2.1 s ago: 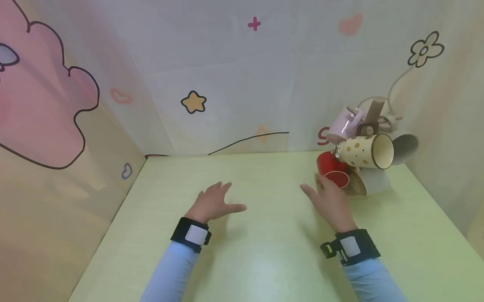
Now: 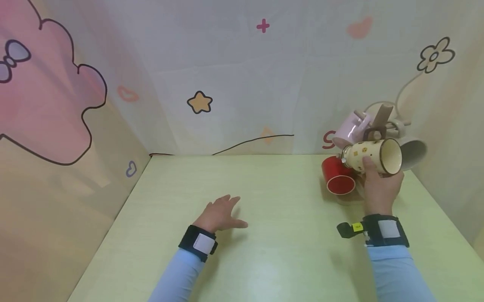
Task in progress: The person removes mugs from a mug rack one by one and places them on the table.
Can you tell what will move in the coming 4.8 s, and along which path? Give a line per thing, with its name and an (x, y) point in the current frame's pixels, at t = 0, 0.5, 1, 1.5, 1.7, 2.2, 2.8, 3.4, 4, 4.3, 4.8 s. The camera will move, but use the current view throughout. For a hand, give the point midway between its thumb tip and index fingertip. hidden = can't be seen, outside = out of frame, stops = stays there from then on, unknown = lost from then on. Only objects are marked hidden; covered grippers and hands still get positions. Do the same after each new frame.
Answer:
cream spotted mug with brown handle: (373, 157) (375, 156) (375, 157) (359, 160) (348, 164) (324, 175) (301, 196) (288, 207) (282, 215) (282, 216) (284, 220)
right hand: (374, 155) (376, 154) (377, 156) (362, 157) (352, 160) (326, 171) (302, 190) (289, 201) (284, 208) (283, 210) (285, 212)

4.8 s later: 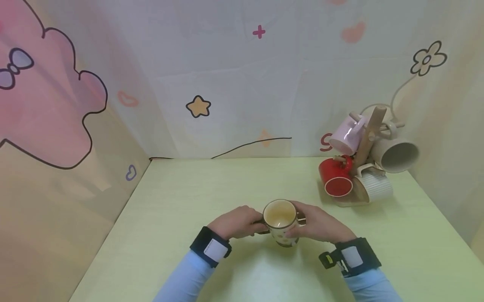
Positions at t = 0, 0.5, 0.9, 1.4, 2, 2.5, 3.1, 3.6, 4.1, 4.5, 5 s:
cream spotted mug with brown handle: (281, 221) (281, 220) (276, 218) (259, 210) (225, 196) (193, 186) (175, 182) stops
left hand: (270, 226) (269, 221) (265, 218) (250, 211) (223, 200) (195, 191) (178, 187) (179, 187) (179, 187) (179, 189) (181, 183)
right hand: (283, 214) (283, 212) (282, 209) (296, 205) (304, 212) (305, 214) stops

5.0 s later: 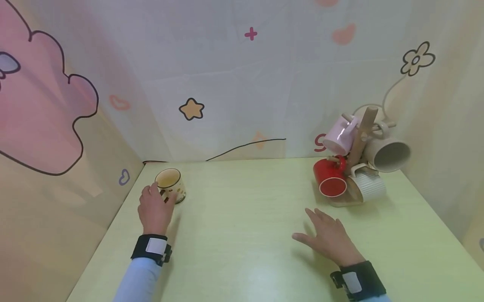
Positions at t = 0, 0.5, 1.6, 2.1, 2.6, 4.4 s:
left hand: (175, 186) (206, 181) (238, 189) (246, 202) (248, 206) (246, 212)

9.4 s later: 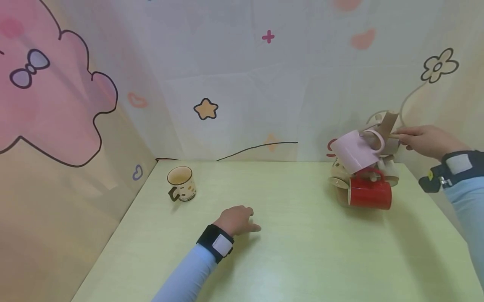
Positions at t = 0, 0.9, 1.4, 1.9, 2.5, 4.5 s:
wooden mug rack: (380, 145) (380, 143) (381, 142) (381, 143) (381, 143) (381, 128)
right hand: (389, 136) (391, 140) (389, 139) (394, 138) (389, 139) (367, 142)

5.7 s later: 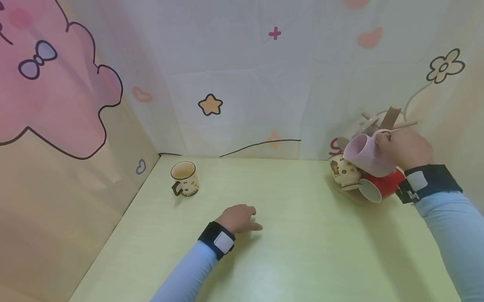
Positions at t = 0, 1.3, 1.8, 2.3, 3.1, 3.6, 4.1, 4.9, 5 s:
pink mug: (368, 154) (368, 153) (368, 153) (365, 151) (366, 152) (368, 149) (370, 152) (351, 174) (348, 179)
right hand: (379, 144) (361, 159) (357, 159) (359, 151) (362, 150) (364, 148) (364, 152) (347, 172) (344, 176)

